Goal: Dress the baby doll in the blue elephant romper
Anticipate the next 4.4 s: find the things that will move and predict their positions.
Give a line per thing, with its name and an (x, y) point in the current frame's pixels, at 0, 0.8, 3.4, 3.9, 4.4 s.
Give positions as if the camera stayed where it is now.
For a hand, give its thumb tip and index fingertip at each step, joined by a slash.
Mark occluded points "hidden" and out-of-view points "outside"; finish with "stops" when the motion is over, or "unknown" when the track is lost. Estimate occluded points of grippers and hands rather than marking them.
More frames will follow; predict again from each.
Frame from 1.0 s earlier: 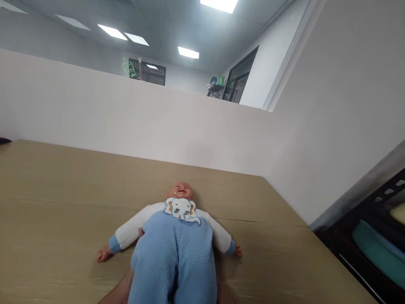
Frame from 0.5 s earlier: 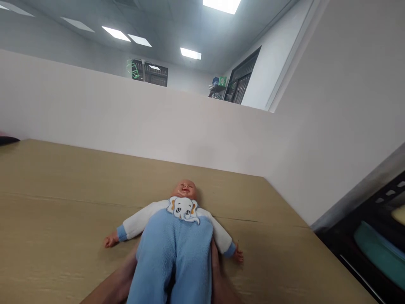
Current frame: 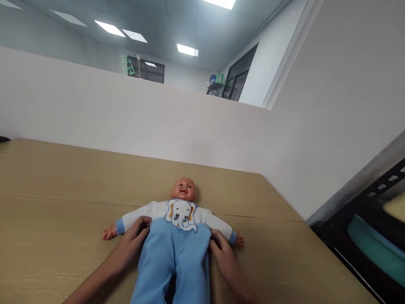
baby doll in blue elephant romper: (178, 236) (181, 241) (183, 242) (189, 244) (193, 241)
left hand: (153, 226)/(153, 228) (172, 224)/(172, 210) unknown
right hand: (205, 234)/(203, 236) (225, 226)/(226, 215) (214, 201)/(197, 203) unknown

